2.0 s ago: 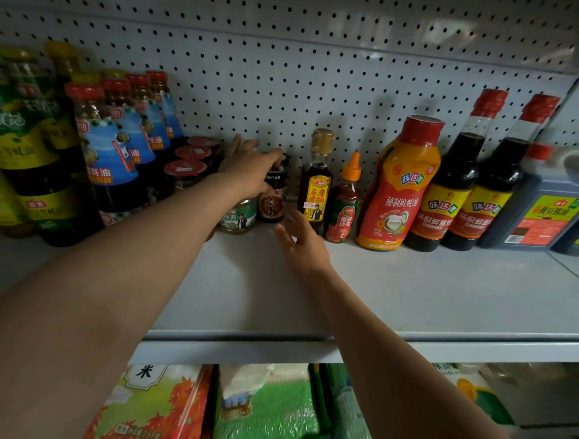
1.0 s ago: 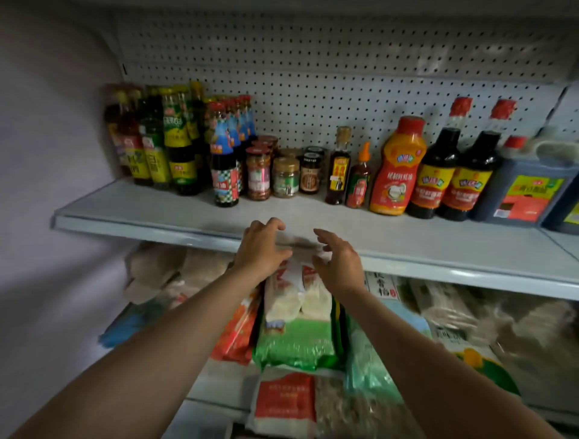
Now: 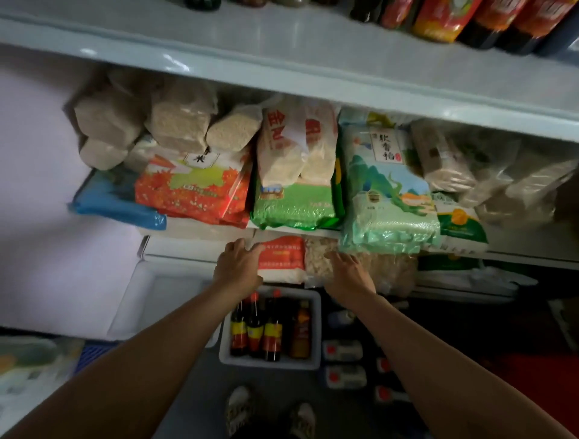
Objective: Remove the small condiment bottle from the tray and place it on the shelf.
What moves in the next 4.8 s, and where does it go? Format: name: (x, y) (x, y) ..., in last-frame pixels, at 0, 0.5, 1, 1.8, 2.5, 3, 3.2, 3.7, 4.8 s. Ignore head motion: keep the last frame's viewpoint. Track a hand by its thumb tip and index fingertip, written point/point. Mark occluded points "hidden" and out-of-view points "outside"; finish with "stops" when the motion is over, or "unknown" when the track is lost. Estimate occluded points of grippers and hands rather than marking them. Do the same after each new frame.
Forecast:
small dark bottle with gold cap and yellow label: hidden (288, 303) (288, 303) (288, 303) (288, 303) (288, 303) (291, 300) (291, 300) (313, 291)
small chili sauce bottle with orange nozzle: hidden hidden (293, 314) (297, 312) (303, 318) (312, 318) (314, 317) (312, 317) (343, 297)
left hand: (263, 276)/(262, 245) (266, 322)/(261, 306) (287, 331)/(281, 323) (295, 312)/(292, 306) (303, 315)/(301, 314) (299, 304)/(294, 301) (299, 303)/(290, 294) (296, 308)/(288, 294) (319, 278)/(313, 278)
right hand: (333, 284)/(328, 256) (311, 319)/(316, 299) (303, 327)/(304, 330) (296, 307)/(299, 310) (308, 314)/(305, 314) (309, 321)/(312, 316) (310, 319)/(313, 315) (309, 320)/(312, 315) (337, 300)/(331, 299)

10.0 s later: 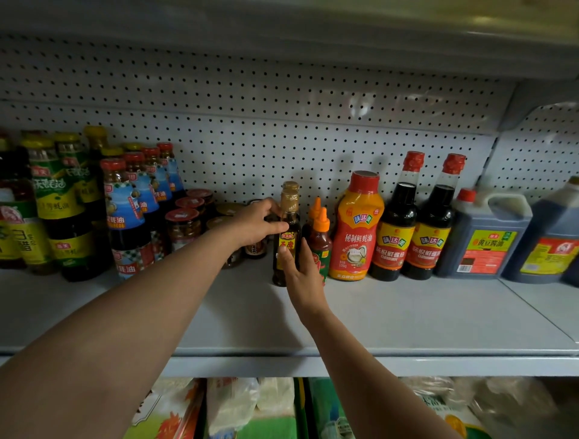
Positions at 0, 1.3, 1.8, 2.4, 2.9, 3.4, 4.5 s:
small dark bottle with gold cap and yellow label: (287, 240) (273, 225) (270, 227) (268, 218) (269, 208) (270, 205) (295, 216)
small dark bottle with gold cap and yellow label: (290, 204) (280, 198) (278, 208) (278, 204) (279, 197) (280, 196) (282, 183)
left hand: (288, 225)/(283, 214) (278, 225)/(274, 206) (280, 208)/(281, 186) (281, 201)/(279, 183) (281, 195)/(282, 177) (281, 191)/(281, 173) (314, 204)/(309, 196)
right hand: (282, 247)/(297, 233) (276, 251)/(290, 233) (276, 250)/(287, 237) (276, 243)/(287, 230) (277, 233)/(290, 222) (277, 228)/(289, 220) (335, 247)/(335, 247)

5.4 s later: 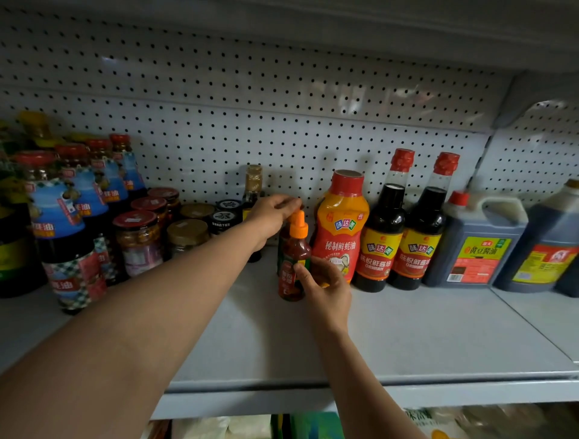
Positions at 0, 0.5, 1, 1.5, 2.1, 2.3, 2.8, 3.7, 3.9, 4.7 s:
small chili sauce bottle with orange nozzle: (293, 261) (288, 262) (287, 262) (284, 262) (284, 261) (283, 260) (285, 259) (283, 258) (281, 258) (276, 248)
small chili sauce bottle with orange nozzle: (286, 237) (278, 239) (278, 240) (276, 247) (276, 246) hidden hidden hidden hidden hidden
left hand: (300, 199)/(297, 199) (293, 199)/(291, 200) (291, 193)/(288, 191) (292, 230)/(294, 211) (293, 227)/(290, 212) (295, 229)/(288, 212) (296, 237)/(299, 215) (292, 234)/(293, 214) (292, 234)/(292, 214) (283, 225)/(283, 204)
right hand: (299, 267)/(309, 261) (290, 266)/(300, 261) (291, 271)/(299, 262) (285, 275)/(295, 260) (279, 281)/(299, 259) (277, 280)/(296, 264) (284, 277)/(297, 258) (282, 273)/(295, 259) (282, 273)/(296, 263) (276, 261)/(290, 258)

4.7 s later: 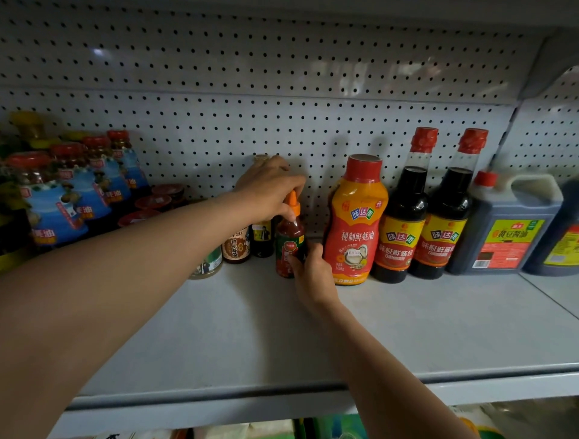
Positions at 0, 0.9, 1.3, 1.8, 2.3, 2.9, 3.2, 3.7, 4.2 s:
small chili sauce bottle with orange nozzle: (289, 242) (285, 232) (286, 231) (286, 229) (286, 229) (286, 227) (286, 226) (285, 225) (284, 241)
left hand: (296, 218)/(295, 195) (289, 212)/(288, 190) (289, 210)/(291, 187) (289, 209)/(293, 184) (289, 209)/(294, 178) (290, 209)/(295, 177) (290, 209)/(295, 175) (286, 227)/(285, 177) (242, 338)/(220, 278)
right hand: (290, 256)/(304, 252) (286, 244)/(297, 231) (287, 244)/(301, 232) (286, 241)/(302, 230) (287, 241)/(302, 228) (286, 239)/(301, 227) (286, 238)/(301, 227) (285, 244)/(301, 232) (291, 330)/(314, 288)

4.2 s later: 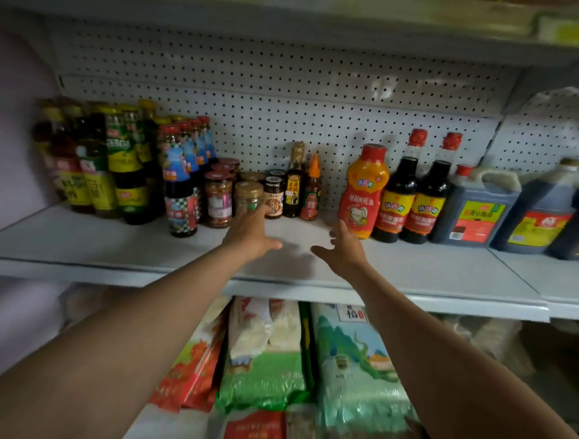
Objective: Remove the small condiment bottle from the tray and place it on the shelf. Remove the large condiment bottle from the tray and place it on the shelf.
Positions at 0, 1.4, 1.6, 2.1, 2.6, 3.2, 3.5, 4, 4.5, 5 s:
large orange squeeze bottle with red cap: hidden outside outside outside outside outside outside outside outside (374, 228)
left hand: (282, 245)/(270, 211) outside outside outside outside outside outside outside (303, 366)/(283, 352) (379, 208)/(352, 187)
right hand: (310, 249)/(327, 228) outside outside outside outside outside outside outside (294, 436)/(311, 424) (372, 252)/(381, 241)

